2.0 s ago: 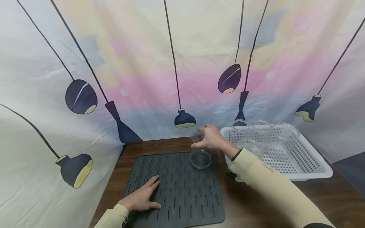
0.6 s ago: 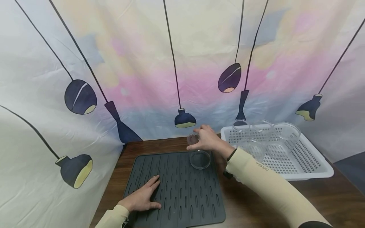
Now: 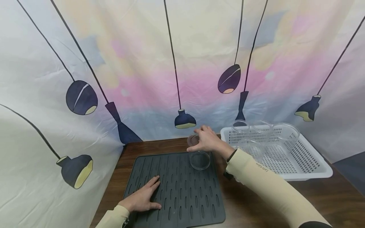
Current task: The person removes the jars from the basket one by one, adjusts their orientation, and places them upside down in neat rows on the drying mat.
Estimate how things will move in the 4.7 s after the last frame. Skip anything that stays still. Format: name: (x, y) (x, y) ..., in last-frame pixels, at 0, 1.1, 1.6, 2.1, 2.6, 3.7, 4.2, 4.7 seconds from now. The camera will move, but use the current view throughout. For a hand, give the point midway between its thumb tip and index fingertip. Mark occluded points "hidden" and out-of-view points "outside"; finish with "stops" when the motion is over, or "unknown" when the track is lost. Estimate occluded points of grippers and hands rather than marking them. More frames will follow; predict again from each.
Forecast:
right hand: (186, 140) (190, 133) (201, 126) (214, 122) (227, 119) (247, 130) (247, 137) (249, 141)

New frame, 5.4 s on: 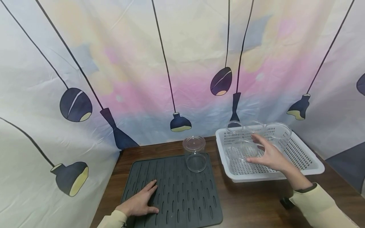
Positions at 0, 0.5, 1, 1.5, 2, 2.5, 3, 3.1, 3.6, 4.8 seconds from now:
clear plastic jar: (243, 154) (243, 154) (243, 154) (243, 154) (243, 154) (243, 153) (244, 153) (245, 153) (247, 152) (249, 149)
right hand: (245, 147) (246, 150) (247, 152) (246, 154) (244, 156) (243, 156) (243, 154) (243, 153) (245, 152) (249, 147)

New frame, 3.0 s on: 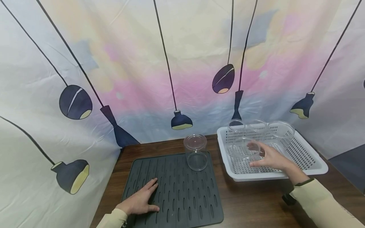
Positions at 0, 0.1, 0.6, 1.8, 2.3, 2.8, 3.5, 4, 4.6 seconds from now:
clear plastic jar: (246, 152) (246, 152) (249, 151) (252, 148) (252, 147) (252, 147) (250, 147) (247, 147) (242, 146)
right hand: (245, 153) (245, 152) (247, 151) (251, 146) (251, 145) (251, 143) (249, 141) (246, 142) (239, 141)

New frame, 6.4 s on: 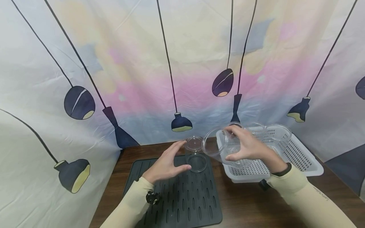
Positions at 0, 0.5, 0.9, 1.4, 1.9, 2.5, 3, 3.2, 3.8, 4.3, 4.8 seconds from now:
clear plastic jar: (225, 148) (222, 148) (219, 149) (217, 151) (214, 152) (213, 153) (211, 152) (211, 151) (212, 148) stops
left hand: (185, 153) (191, 151) (193, 150) (196, 149) (199, 149) (199, 149) (194, 146) (193, 146) (192, 143) stops
right hand: (220, 145) (216, 146) (213, 147) (211, 150) (207, 153) (205, 154) (214, 142) (219, 139) (223, 139) stops

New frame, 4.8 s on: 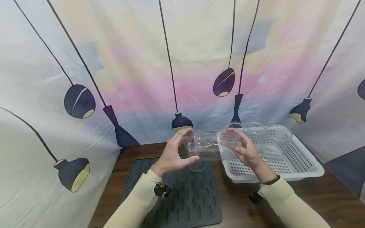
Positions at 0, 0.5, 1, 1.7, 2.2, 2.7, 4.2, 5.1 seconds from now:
clear plastic jar: (213, 146) (213, 145) (214, 144) (213, 145) (212, 148) (210, 151) (202, 168) (200, 171)
left hand: (191, 142) (190, 143) (190, 146) (185, 149) (174, 155) (163, 169) (154, 191) unknown
right hand: (224, 138) (224, 136) (225, 132) (224, 130) (222, 132) (216, 137) (195, 158) (190, 161)

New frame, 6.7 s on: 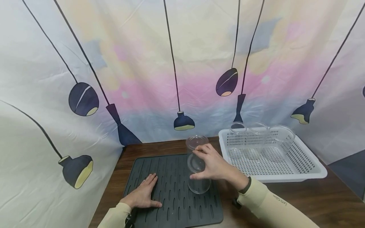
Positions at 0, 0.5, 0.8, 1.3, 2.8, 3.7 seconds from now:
right hand: (187, 164) (184, 164) (184, 164) (189, 152) (229, 123) (229, 130)

